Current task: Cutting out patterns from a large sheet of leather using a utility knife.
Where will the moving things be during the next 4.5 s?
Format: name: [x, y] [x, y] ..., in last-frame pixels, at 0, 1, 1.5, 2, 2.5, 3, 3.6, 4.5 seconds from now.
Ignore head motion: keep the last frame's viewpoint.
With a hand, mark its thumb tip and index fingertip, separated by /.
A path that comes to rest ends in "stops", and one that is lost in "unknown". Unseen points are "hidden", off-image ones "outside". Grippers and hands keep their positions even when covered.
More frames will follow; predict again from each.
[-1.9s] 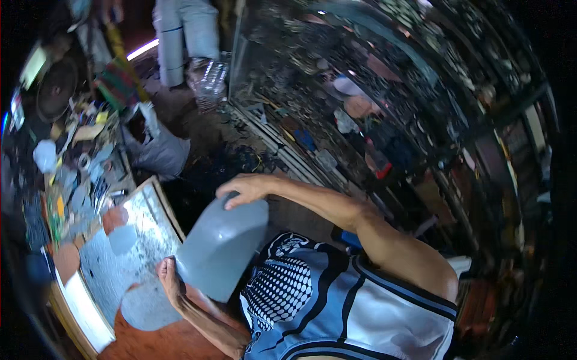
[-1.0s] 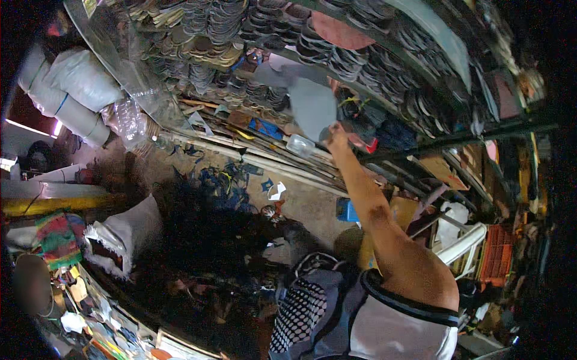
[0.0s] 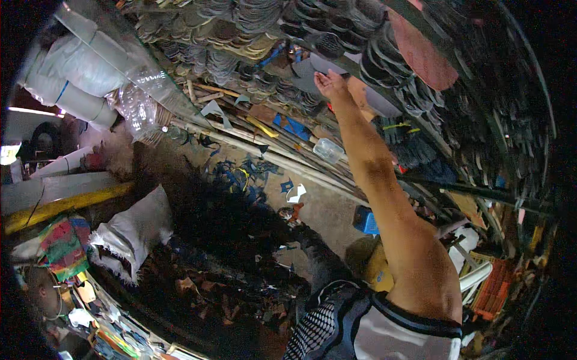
gray arch-shaped pattern template: [313, 74] [289, 160] [237, 289] [217, 356] outside [177, 349] outside outside
left hand: [205, 323]/[188, 324] outside outside outside outside outside outside outside
right hand: [330, 69]/[324, 72] [309, 193]/[304, 185] [270, 276]/[260, 268] [225, 338]/[227, 335] [191, 355]/[185, 351] [165, 337]/[159, 331] outside outside

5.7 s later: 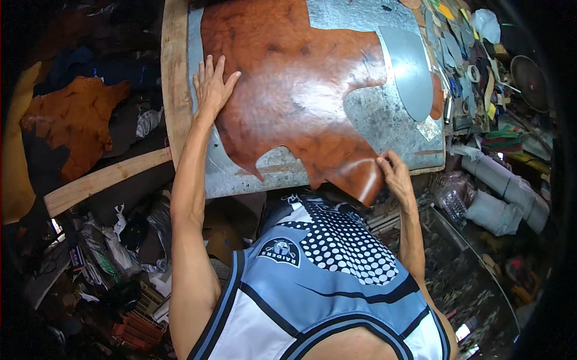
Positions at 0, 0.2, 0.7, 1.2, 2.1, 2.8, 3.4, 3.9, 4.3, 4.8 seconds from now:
large reddish-brown leather hide: [284, 85] [290, 88] [291, 89] [284, 87] [285, 81] [296, 85] [297, 83] [288, 85] [296, 79] [296, 79]
left hand: [238, 74]/[222, 56] [247, 80]/[233, 62] [266, 103]/[256, 82] [279, 157]/[261, 138] [251, 159]/[242, 150] [249, 160]/[234, 144] [236, 149]/[229, 138] [234, 150]/[219, 134] [314, 138]/[297, 103] [333, 146]/[327, 112]
right hand: [380, 159]/[382, 159] [395, 158]/[400, 158] [412, 161]/[416, 166] [416, 84]/[433, 75] [423, 79]/[435, 74] [414, 75]/[432, 72] [410, 69]/[426, 68] [398, 78]/[417, 71] [398, 90]/[411, 80] [419, 84]/[427, 74]

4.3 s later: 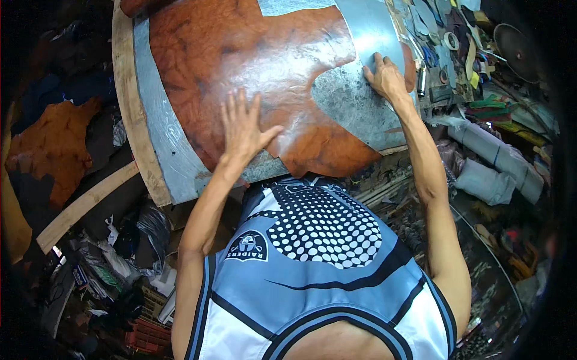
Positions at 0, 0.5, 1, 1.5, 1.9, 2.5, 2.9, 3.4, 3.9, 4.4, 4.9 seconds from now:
gray arch-shaped pattern template: [374, 36] [381, 44] [376, 46] [377, 47] [376, 48] [298, 20] [207, 107] [271, 85] [261, 89] [271, 84] [271, 85]
left hand: [278, 127]/[256, 95] [300, 132]/[288, 99] [287, 141]/[276, 110] [368, 109]/[368, 77] [378, 97]/[370, 69] outside [184, 123]/[176, 114] [246, 112]/[232, 95] [256, 152]/[249, 132] [261, 149]/[255, 130] [262, 153]/[256, 134]
right hand: [366, 68]/[380, 56] [389, 59]/[398, 49] [379, 54]/[399, 47] [390, 49]/[404, 40] [395, 47]/[403, 45] outside [267, 146]/[264, 127] [326, 116]/[322, 107] [313, 130]/[309, 119] [318, 129]/[321, 110] [319, 135]/[320, 114]

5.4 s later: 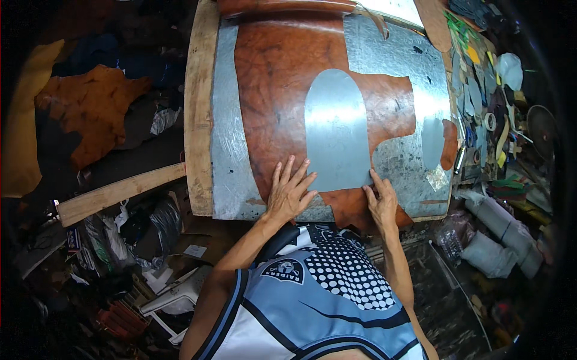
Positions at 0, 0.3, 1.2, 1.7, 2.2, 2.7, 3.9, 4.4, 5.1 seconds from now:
metal utility knife: [460, 160] [460, 160] [460, 160] [460, 160] [462, 154] [432, 162] hidden [303, 132] [302, 188]
left hand: [315, 194]/[314, 175] [314, 193]/[314, 175] [304, 192]/[304, 173] [301, 191]/[301, 173] [330, 137]/[332, 125] [347, 124]/[333, 108] [369, 126]/[363, 102] [342, 128]/[341, 115] [320, 123]/[334, 118]
right hand: [367, 188]/[373, 171] [366, 188]/[372, 172] [360, 191]/[365, 175] [359, 191]/[366, 175] [454, 153]/[459, 150] [425, 168]/[429, 156] [307, 105]/[315, 101] [309, 135]/[315, 133] [307, 190]/[312, 179]

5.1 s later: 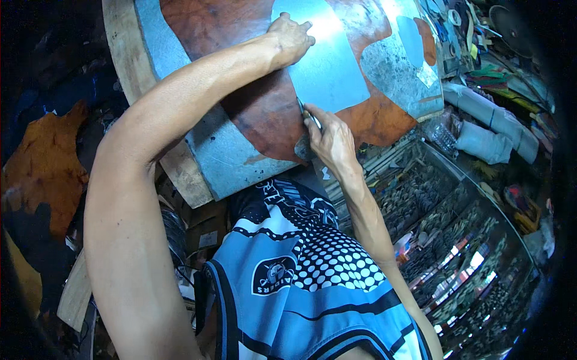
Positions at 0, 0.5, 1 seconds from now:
metal utility knife: [309, 115] [340, 155] [317, 118]
left hand: [292, 49]/[305, 41] [296, 47]/[297, 44] [298, 92]/[291, 63]
right hand: [312, 120]/[310, 107] [341, 161]/[338, 145] [336, 120]/[320, 112]

